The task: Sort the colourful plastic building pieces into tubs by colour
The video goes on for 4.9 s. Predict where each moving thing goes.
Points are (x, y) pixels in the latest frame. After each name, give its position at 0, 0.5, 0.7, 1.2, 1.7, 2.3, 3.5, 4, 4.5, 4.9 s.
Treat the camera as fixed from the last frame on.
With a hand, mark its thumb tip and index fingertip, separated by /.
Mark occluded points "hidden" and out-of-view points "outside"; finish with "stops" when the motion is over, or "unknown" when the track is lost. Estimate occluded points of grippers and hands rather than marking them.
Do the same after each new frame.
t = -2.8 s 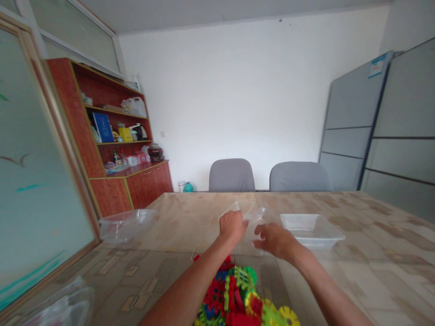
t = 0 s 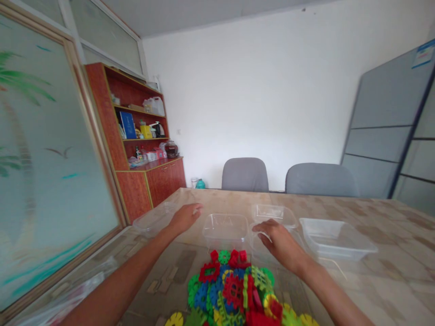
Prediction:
clear plastic tub: (160, 216) (186, 209) (194, 207) (231, 210) (234, 211) (233, 211) stops
right hand: (263, 235)/(250, 234) (264, 231)/(253, 230) (268, 228)/(257, 227) (279, 221)/(270, 221) (319, 220)/(317, 218) (304, 223)/(297, 221) (296, 322)/(273, 294) (279, 324)/(264, 299) outside outside

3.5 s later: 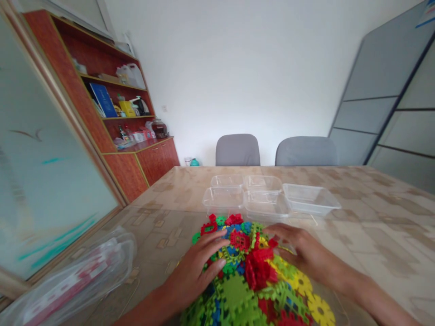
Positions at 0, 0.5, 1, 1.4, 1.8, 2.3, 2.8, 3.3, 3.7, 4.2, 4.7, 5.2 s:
lime green square building pieces: (235, 296) (235, 296) (235, 296) (246, 319) (246, 317) (243, 312) (253, 317) (245, 313) (249, 314) (249, 315) (221, 233) (220, 195)
left hand: (224, 262)/(232, 245) (233, 297)/(236, 279) (229, 300)/(250, 280) outside/(258, 293) outside/(259, 292) outside/(255, 287) outside/(265, 298) outside/(261, 296) outside/(261, 285) outside/(265, 284) (220, 242)/(225, 211) (219, 202)/(226, 188)
right hand: (277, 251)/(260, 236) (264, 254)/(253, 241) (271, 305)/(267, 293) (272, 279)/(273, 298) outside/(260, 287) outside/(256, 285) outside/(262, 286) (266, 312)/(252, 290) (271, 294)/(265, 302) (287, 304)/(267, 290) (281, 308)/(263, 286) (313, 307)/(272, 278)

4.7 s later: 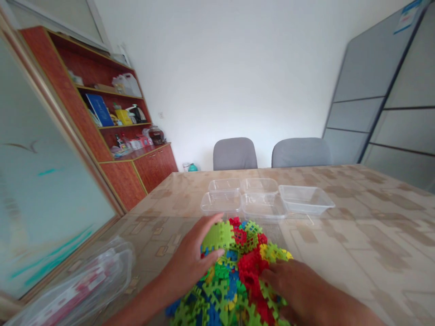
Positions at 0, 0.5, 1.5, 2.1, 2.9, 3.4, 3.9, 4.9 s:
lime green square building pieces: (218, 237) (217, 200) (217, 212) stops
lime green lattice building pieces: hidden hidden (237, 316) (238, 309) (240, 273) (226, 203) (226, 208) (226, 208)
left hand: (218, 246)/(222, 215) (216, 206)/(223, 192) outside/(246, 307) outside/(244, 303) (241, 294)/(244, 252) (228, 208)/(227, 198) outside/(236, 319) outside/(236, 300)
right hand: (280, 309)/(262, 288) (310, 305)/(270, 279) (258, 315)/(257, 310) (253, 315)/(250, 308) (251, 253)/(251, 259) (293, 266)/(292, 274) (292, 317)/(266, 288) (248, 307)/(256, 323)

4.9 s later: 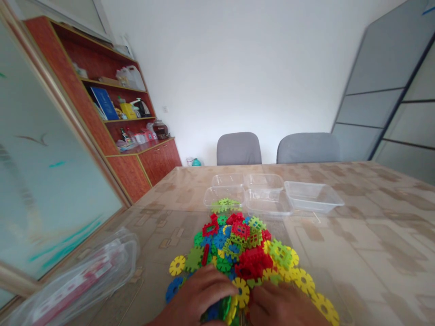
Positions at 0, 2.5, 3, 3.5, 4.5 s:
bunch of yellow flower discs: hidden hidden hidden (229, 299) (266, 239)
yellow flower discs: hidden hidden hidden (260, 286) (285, 229)

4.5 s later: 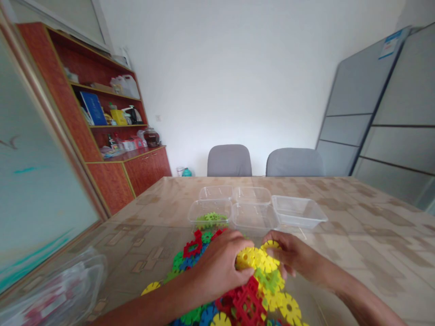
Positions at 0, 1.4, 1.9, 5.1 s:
bunch of yellow flower discs: (252, 260) (290, 203) (289, 220) (289, 220)
yellow flower discs: (271, 248) (305, 197) (298, 210) (298, 210)
left hand: (250, 271)/(255, 250) (289, 209)/(289, 202) (288, 206)/(289, 199) (155, 304)/(166, 283)
right hand: (263, 248)/(266, 252) (304, 195)/(303, 196) (304, 200)/(300, 201) outside

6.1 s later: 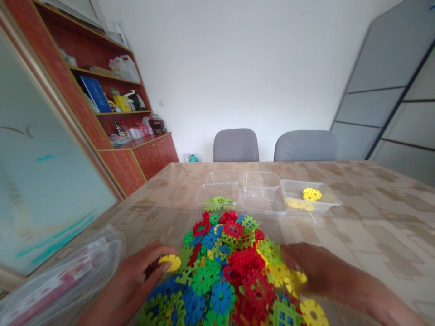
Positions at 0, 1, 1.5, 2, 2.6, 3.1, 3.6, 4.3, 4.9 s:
yellow flower disc: (169, 263) (293, 199) stops
small bunch of yellow flower discs: hidden hidden hidden (293, 293) (276, 275) (284, 260) (288, 274) (281, 260) (278, 261)
left hand: (174, 265)/(176, 267) (228, 256)/(238, 240) (208, 227)/(216, 224) (228, 263)/(238, 261) (222, 270)/(217, 274) (252, 256)/(257, 247) (267, 262)/(265, 257) (256, 264)/(267, 270) (263, 281)/(259, 263)
right hand: (308, 291)/(287, 275) (290, 195)/(290, 196) (307, 211)/(307, 215) (299, 303)/(282, 286) (287, 288)/(278, 272) (291, 267)/(284, 267) (300, 291)/(276, 268) (282, 264)/(278, 265) (271, 266)/(272, 269)

